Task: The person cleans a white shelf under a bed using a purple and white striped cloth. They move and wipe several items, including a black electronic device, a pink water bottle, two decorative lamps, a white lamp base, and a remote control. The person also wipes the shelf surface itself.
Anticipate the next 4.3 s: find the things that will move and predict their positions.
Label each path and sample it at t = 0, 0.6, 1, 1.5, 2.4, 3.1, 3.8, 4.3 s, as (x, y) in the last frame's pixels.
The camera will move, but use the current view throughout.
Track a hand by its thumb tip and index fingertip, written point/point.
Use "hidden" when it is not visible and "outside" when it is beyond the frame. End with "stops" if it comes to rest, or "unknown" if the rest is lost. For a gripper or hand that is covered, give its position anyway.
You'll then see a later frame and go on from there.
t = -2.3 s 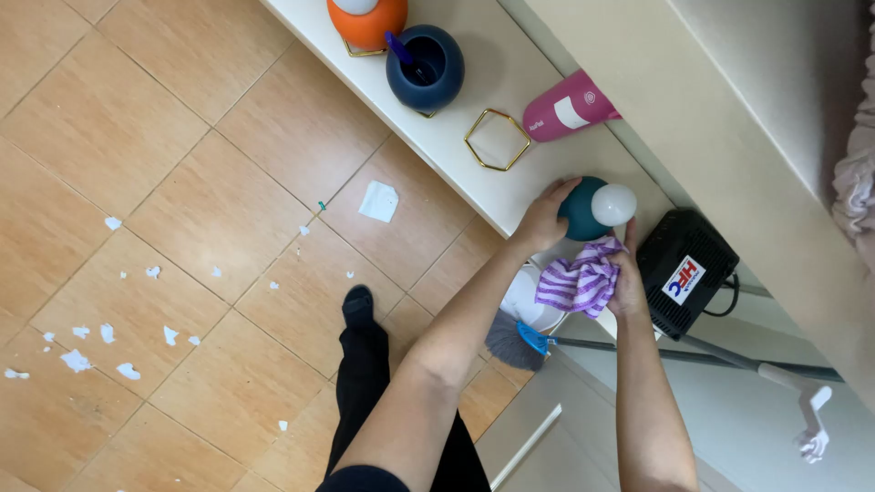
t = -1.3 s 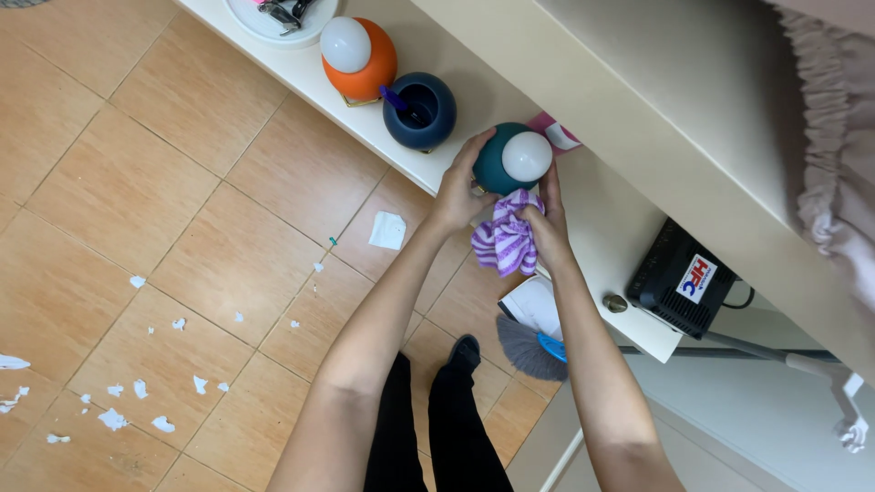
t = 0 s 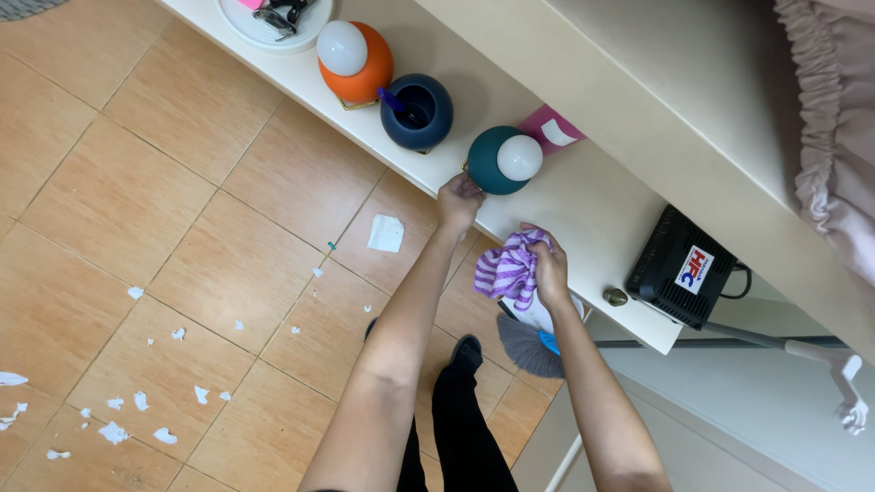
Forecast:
purple and white striped cloth: (511, 267) (527, 267) (579, 288) (599, 267) (687, 373) (537, 328) (447, 292) (446, 296)
teal round lamp with white bulb: (500, 160) (502, 170) (483, 183) stops
gold wire hexagonal stand: (469, 171) (471, 178) (463, 200) stops
small round metallic object: (615, 295) (615, 295) (615, 295) (615, 295) (581, 277) (523, 311) (393, 156) (415, 127)
left hand: (483, 191)/(473, 169) (483, 197)/(474, 178) (468, 235)/(462, 221) (479, 300)/(478, 290) (625, 306)/(637, 286) (557, 354)/(571, 309) (410, 174)/(383, 154) (411, 137)/(396, 105)
right hand: (532, 246)/(522, 226) (555, 241)/(547, 232) (615, 277)/(624, 277) (560, 290)/(572, 262) (676, 386)/(695, 369) (561, 297)/(536, 293) (469, 254)/(447, 258) (474, 260)/(453, 263)

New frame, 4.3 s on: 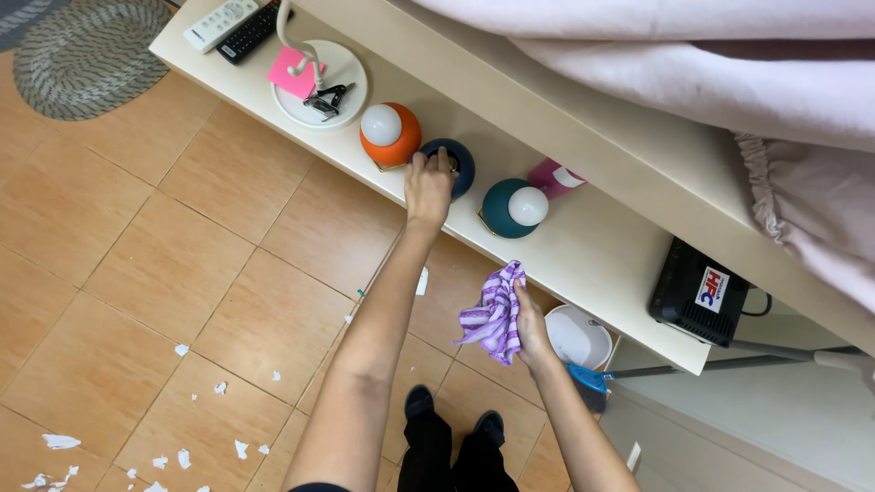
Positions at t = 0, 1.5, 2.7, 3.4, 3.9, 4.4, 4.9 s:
purple and white striped cloth: (494, 316) (728, 310) (749, 293) (717, 290) (688, 285) (734, 358) (731, 360)
black modem with HFC sticker: (701, 292) (701, 292) (724, 306) (698, 323) (706, 321) (710, 313) (702, 298)
left hand: (454, 174)/(440, 149) (664, 282)/(653, 255) (696, 327)/(690, 279) (671, 333)/(654, 276) (671, 327)/(654, 274) (689, 323)/(679, 302) (702, 308)/(686, 294)
right hand: (518, 280)/(497, 285) (705, 319)/(722, 299) (740, 288)/(765, 280) (669, 275)/(695, 252) (652, 283)/(658, 284) (738, 354)/(748, 347) (731, 364)/(741, 350)

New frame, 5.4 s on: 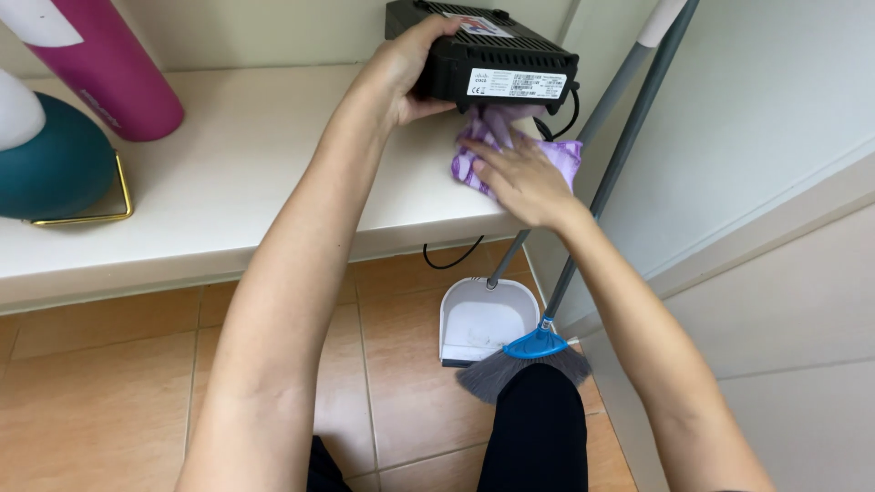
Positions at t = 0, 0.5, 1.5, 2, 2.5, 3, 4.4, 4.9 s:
purple and white striped cloth: (513, 153) (445, 125) (458, 164) (427, 185) (345, 179) (331, 177) (231, 102) (291, 128)
teal round lamp with white bulb: (41, 153) (41, 153) (41, 153) (41, 153) (41, 153) (41, 153) (41, 153) (63, 110)
gold wire hexagonal stand: (103, 208) (103, 208) (103, 208) (103, 208) (103, 208) (103, 208) (103, 208) (119, 172)
black modem with HFC sticker: (481, 52) (487, 50) (463, 60) (465, 63) (456, 67) (457, 71) (443, 22) (443, 22)
left hand: (454, 19)/(456, 41) (457, 4)/(456, 26) (428, 31)/(438, 49) (434, 51)/(438, 68) (437, 69)/(423, 88) (432, 75)/(400, 83) (129, 167)/(28, 179) (143, 162)/outside
right hand: (476, 161)/(464, 138) (380, 144)/(384, 124) (422, 195)/(417, 161) (402, 224)/(380, 199) (329, 246)/(325, 228) (312, 240)/(278, 192) (191, 142)/(190, 115) (254, 179)/(248, 146)

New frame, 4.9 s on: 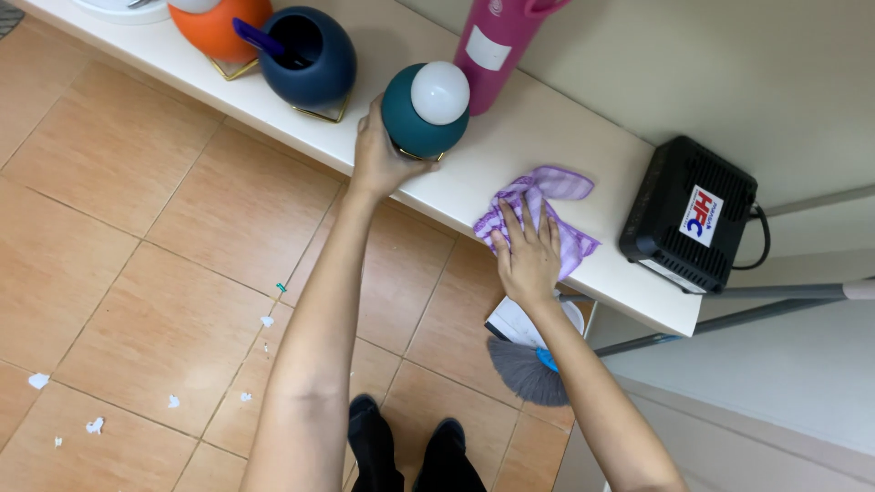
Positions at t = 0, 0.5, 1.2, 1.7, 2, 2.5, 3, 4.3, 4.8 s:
purple and white striped cloth: (539, 219) (579, 262) (507, 226) (456, 193) (484, 164) (443, 160) (481, 131) (477, 105) (469, 175)
teal round lamp with white bulb: (425, 109) (515, 157) (558, 150) stops
gold wire hexagonal stand: (418, 153) (493, 196) (521, 175) stops
pink water bottle: (498, 48) (498, 48) (498, 48) outside (361, 72) (286, 163) (288, 145) (294, 148) (322, 123)
left hand: (441, 168)/(392, 89) (517, 209)/(475, 146) (506, 166)/(453, 108) (491, 68)/(453, 12) (400, 181)/(370, 106) (336, 241)/(311, 177) (348, 233)/(322, 166) (356, 239)/(334, 181) (387, 222)/(379, 176)
right hand: (495, 232)/(504, 201) (540, 277)/(554, 255) (468, 257)/(472, 222) (405, 218)/(420, 181) (407, 183)/(449, 128) (391, 167)/(408, 132) (440, 128)/(457, 109) (428, 98)/(449, 76) (417, 198)/(427, 166)

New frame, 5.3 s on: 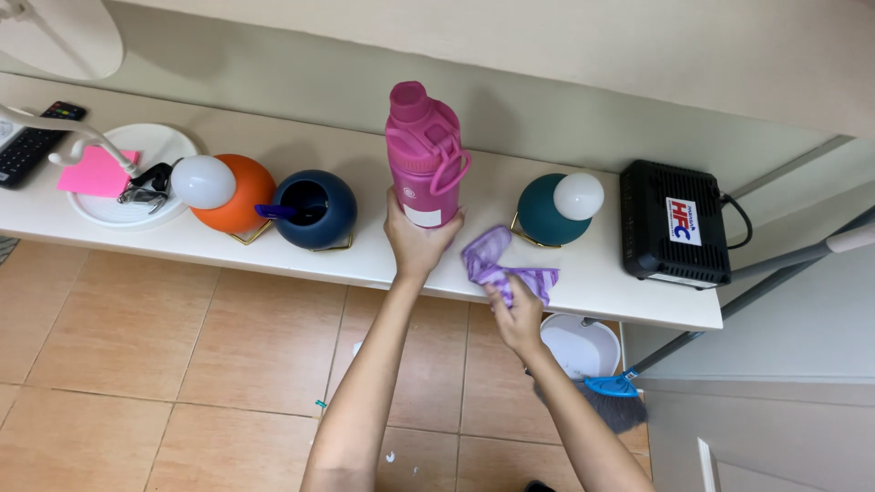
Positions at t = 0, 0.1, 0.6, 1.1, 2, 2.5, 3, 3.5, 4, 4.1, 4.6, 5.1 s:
purple and white striped cloth: (506, 268) (508, 265) (498, 268) (456, 236) (421, 219) (409, 184) (469, 259) (459, 262) (415, 258) (411, 261) (413, 262) (391, 248)
pink water bottle: (425, 160) (427, 157) (477, 108) stops
navy round pen holder on gold stand: (314, 209) (314, 209) (314, 209) (314, 209) (327, 217) (331, 209) (390, 190) (418, 180) (405, 170) (403, 169) (409, 165) (398, 159)
left hand: (464, 210)/(414, 181) (464, 206)/(409, 175) (495, 153)/(438, 120) (332, 261)/(313, 248) (312, 253)/(315, 245) (315, 246)/(320, 239) (372, 222)/(375, 222) (398, 212)/(395, 212) (385, 200)/(386, 201) (382, 200)/(383, 200) (393, 197)/(390, 199) (330, 228)/(306, 216)
right hand: (487, 284)/(493, 271) (495, 284)/(492, 283) (462, 295)/(474, 267) (412, 262)/(424, 225) (384, 247)/(385, 217) (371, 221)/(371, 188) (437, 289)/(436, 259) (426, 293)/(422, 261) (377, 297)/(376, 272) (369, 294)/(370, 269) (379, 296)/(375, 277) (355, 283)/(354, 255)

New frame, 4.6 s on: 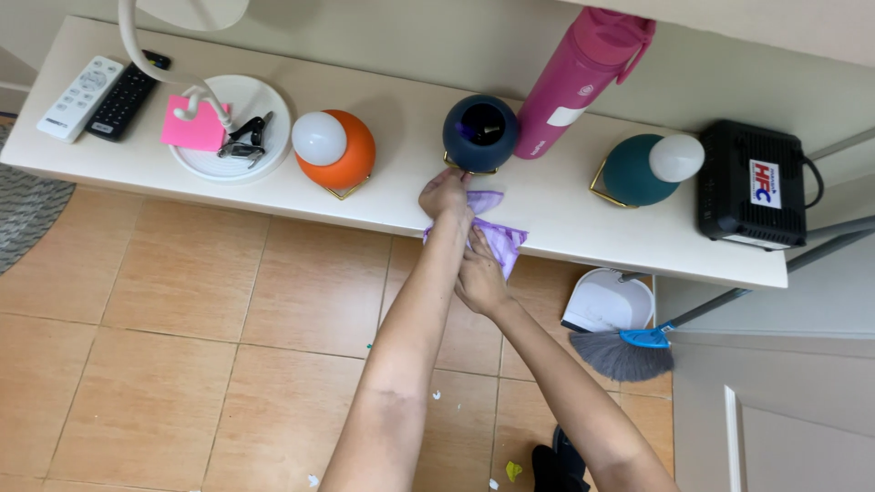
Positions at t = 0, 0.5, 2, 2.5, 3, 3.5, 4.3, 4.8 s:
purple and white striped cloth: (485, 235) (468, 221) (399, 102) (413, 121) (413, 113) (414, 116) (353, 130) (353, 98)
orange round lamp with white bulb: (334, 149) (334, 149) (323, 160) (327, 155) (317, 140) (322, 142) (251, 193) (214, 222)
left hand: (458, 167)/(453, 169) (416, 201)/(394, 189) (347, 201)/(299, 147) (349, 199)/(302, 144) (344, 171)/(289, 130) (352, 166)/(314, 133) (288, 225)/(254, 186) (252, 255)/(219, 217)
right hand: (452, 268)/(446, 250) (432, 256)/(429, 227) (362, 126)/(362, 101) (378, 143)/(382, 116) (379, 139)/(381, 109) (374, 148)/(381, 108) (326, 156)/(322, 127) (318, 123)/(320, 96)

